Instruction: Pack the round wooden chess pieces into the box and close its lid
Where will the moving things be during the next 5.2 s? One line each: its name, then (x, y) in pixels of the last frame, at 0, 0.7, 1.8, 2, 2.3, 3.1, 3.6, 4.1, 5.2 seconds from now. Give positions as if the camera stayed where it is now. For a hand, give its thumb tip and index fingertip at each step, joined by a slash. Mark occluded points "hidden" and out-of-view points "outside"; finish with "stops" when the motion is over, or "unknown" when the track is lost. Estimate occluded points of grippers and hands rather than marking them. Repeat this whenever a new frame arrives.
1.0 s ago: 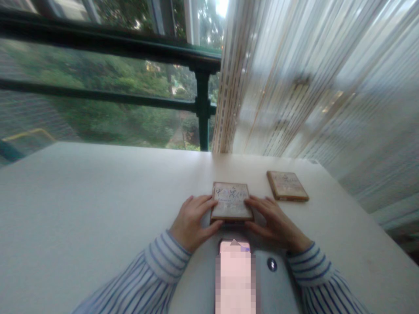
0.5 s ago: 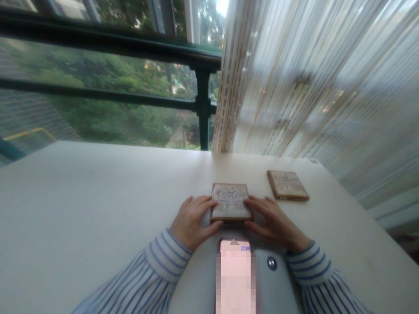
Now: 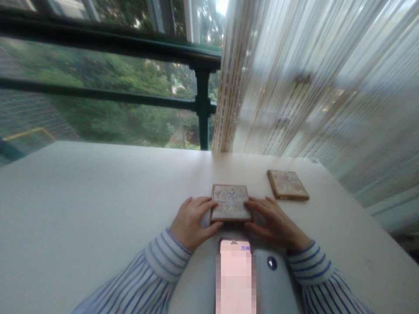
left hand: (219, 225)/(217, 204) (218, 226)/(218, 205) (220, 223)/(219, 203) (220, 224)/(218, 203) (220, 223)/(218, 202) (223, 201)/(224, 191) (216, 198)/(216, 189) (214, 203)/(217, 198) (213, 199)/(212, 194)
right hand: (249, 227)/(245, 204) (249, 229)/(245, 206) (249, 222)/(243, 204) (248, 223)/(243, 205) (248, 222)/(243, 204) (242, 201)/(236, 191) (248, 204)/(245, 197) (247, 207)/(244, 202) (247, 207)/(244, 202)

